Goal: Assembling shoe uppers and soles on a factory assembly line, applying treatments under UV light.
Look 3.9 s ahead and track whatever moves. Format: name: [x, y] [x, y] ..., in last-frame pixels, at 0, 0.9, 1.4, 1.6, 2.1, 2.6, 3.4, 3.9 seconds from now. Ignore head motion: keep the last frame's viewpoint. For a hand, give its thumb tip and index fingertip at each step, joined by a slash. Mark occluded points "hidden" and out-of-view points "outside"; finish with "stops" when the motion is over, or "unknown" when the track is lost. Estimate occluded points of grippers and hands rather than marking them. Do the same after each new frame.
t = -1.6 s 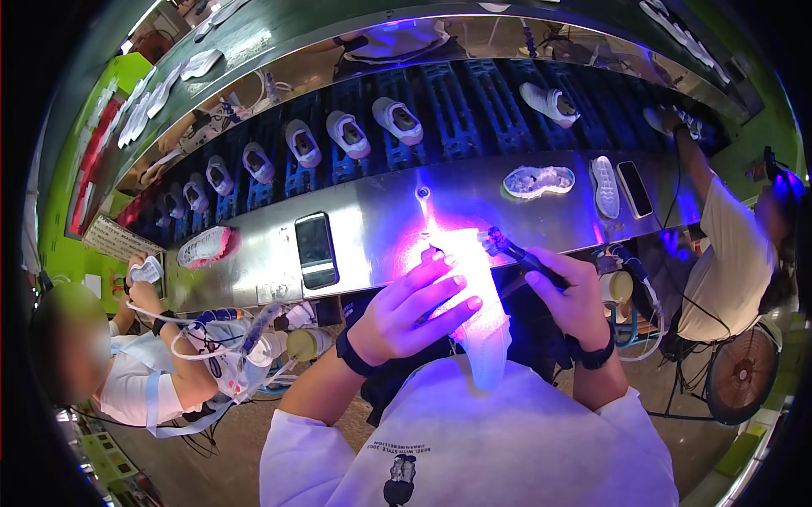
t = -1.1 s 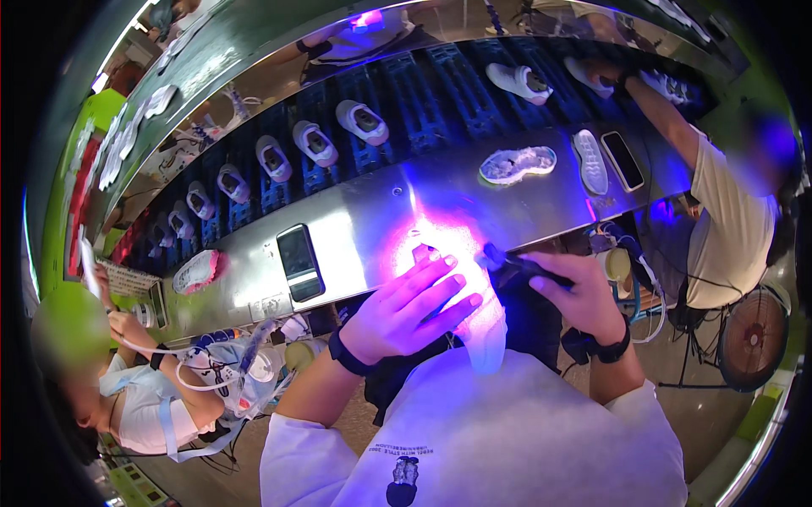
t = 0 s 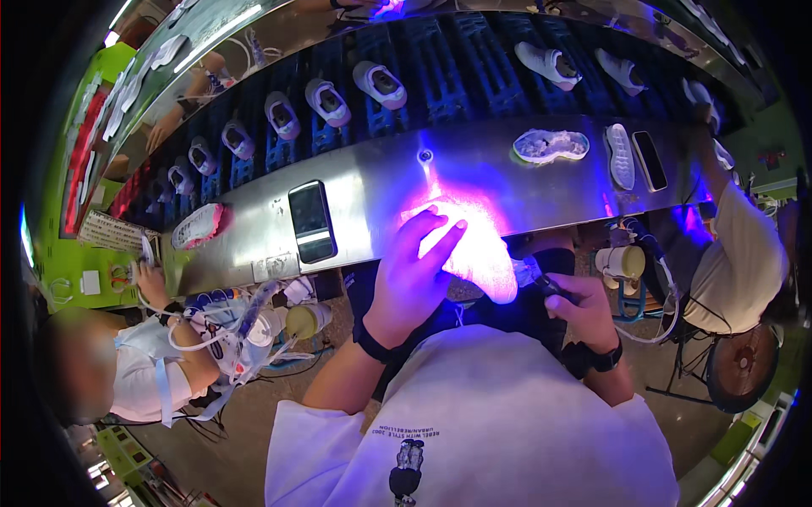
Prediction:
black-handled brush: [548, 284] [569, 259] [554, 235] [544, 235] [545, 243] [567, 274] [537, 240] [528, 227]
white shoe upper on a last: [472, 250] [488, 244] [487, 250] [482, 250] [500, 254] [500, 237] [466, 243] [465, 237]
left hand: [436, 267]/[466, 225] [479, 271]/[481, 223] [490, 289]/[485, 240] [488, 287]/[487, 246] [497, 266]/[495, 253] [502, 248]/[496, 236] [436, 229]/[458, 227] [446, 237]/[478, 238]
right hand: [546, 299]/[537, 276] [568, 279]/[566, 251] [561, 256]/[553, 229] [552, 255]/[545, 227] [551, 262]/[549, 235] [575, 291]/[570, 268] [558, 261]/[548, 228] [551, 247]/[545, 216]

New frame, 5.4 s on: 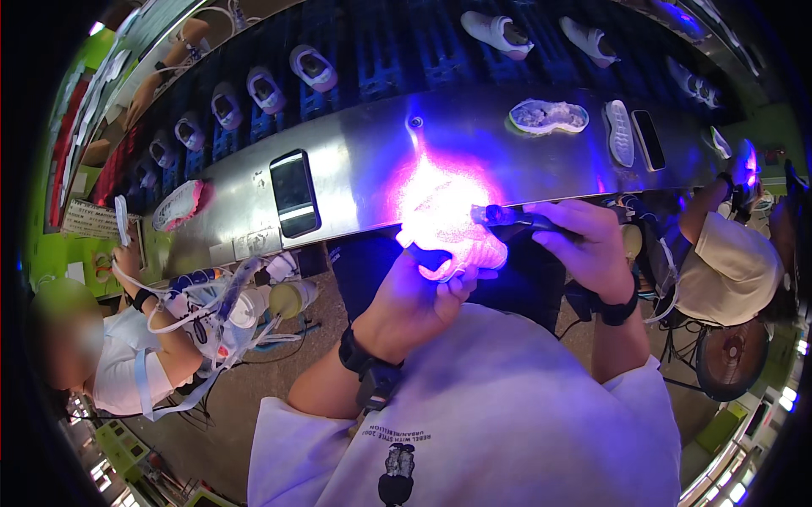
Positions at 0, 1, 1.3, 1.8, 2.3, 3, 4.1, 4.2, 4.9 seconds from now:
black-handled brush: [515, 218] [517, 291] [575, 235] [593, 188] [556, 235] [570, 181] [559, 133] stops
white shoe upper on a last: [454, 232] [463, 204] [480, 211] [479, 222] [471, 196] [399, 107] [456, 41] stops
left hand: [439, 232]/[481, 242] [436, 179]/[467, 194] [460, 188]/[488, 195] [457, 207]/[476, 203] [482, 225]/[460, 164] [383, 91]/[386, 105] [379, 126]/[384, 131] [378, 128]/[383, 136] [390, 131]/[390, 137]
right hand: [538, 238]/[531, 204] [550, 291]/[541, 268] [580, 263]/[593, 219] [599, 227]/[616, 191] [559, 256]/[565, 220] [570, 212]/[570, 192] [555, 155]/[555, 143] stops

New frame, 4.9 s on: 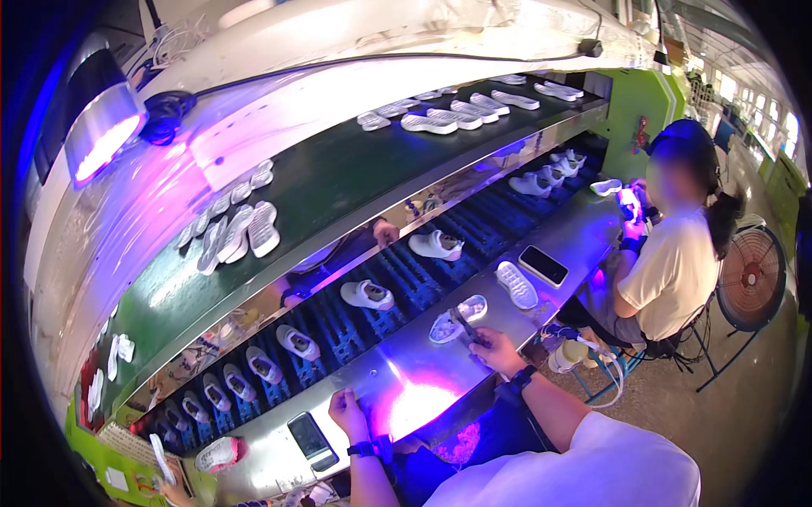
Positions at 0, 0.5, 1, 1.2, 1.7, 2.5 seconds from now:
left hand: [349, 389]/[351, 393] [345, 390]/[348, 391] [351, 386]/[354, 388] [349, 388]/[352, 389] [365, 379]/[365, 378] [373, 376]/[374, 379]
right hand: [471, 346]/[470, 335] [469, 346]/[466, 337] [473, 343]/[470, 333] [472, 344]/[469, 334] [480, 338]/[478, 326] [478, 330]/[476, 326]

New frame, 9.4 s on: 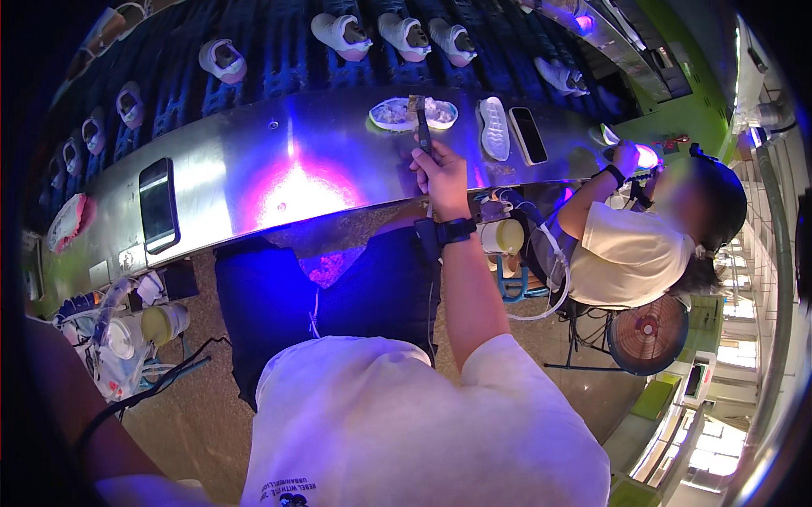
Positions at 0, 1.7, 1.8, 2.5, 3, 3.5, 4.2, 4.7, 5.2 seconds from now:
black-handled brush: [421, 125] [411, 141] [411, 144] [399, 146] [412, 133] [386, 171] [396, 206] [400, 220] [396, 207]
white shoe upper on a last: [341, 35] [341, 35] [341, 35] [310, 44] [292, 74] [307, 213] [314, 207] [319, 183] [309, 180]
right hand: [415, 152]/[415, 147] [406, 163]/[407, 146] [403, 167]/[406, 150] [393, 169]/[396, 151] [412, 162]/[410, 144] [396, 195]/[394, 163] [402, 225]/[397, 196] [409, 236]/[401, 214] [400, 226]/[393, 207]

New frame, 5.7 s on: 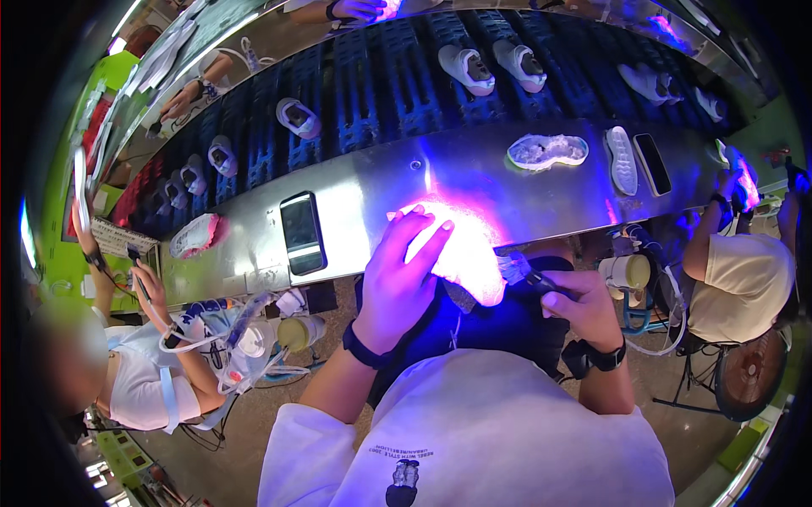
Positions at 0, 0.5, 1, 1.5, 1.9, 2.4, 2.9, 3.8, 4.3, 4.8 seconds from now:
black-handled brush: [538, 279] [543, 272] [533, 250] [510, 235] [518, 245] [535, 249] [541, 264] [546, 240] [518, 229] [522, 230]
white shoe upper on a last: [459, 251] [460, 250] [443, 258] [445, 260] [455, 264] [476, 265] [449, 239] [465, 249] [450, 249] [449, 253]
left hand: [428, 264]/[453, 224] [428, 274]/[438, 222] [437, 291]/[432, 235] [450, 306]/[432, 251] [464, 302]/[459, 262] [478, 283]/[479, 265] [460, 258]/[451, 235] [427, 234]/[456, 249] [426, 252]/[466, 260] [417, 240]/[454, 232]
right hand: [542, 298]/[532, 278] [543, 296]/[541, 269] [542, 273]/[534, 240] [518, 258]/[513, 229] [530, 266]/[523, 241] [539, 277]/[535, 250] [549, 281]/[541, 261] [564, 261]/[555, 228] [535, 250]/[526, 218] [527, 253]/[525, 225]

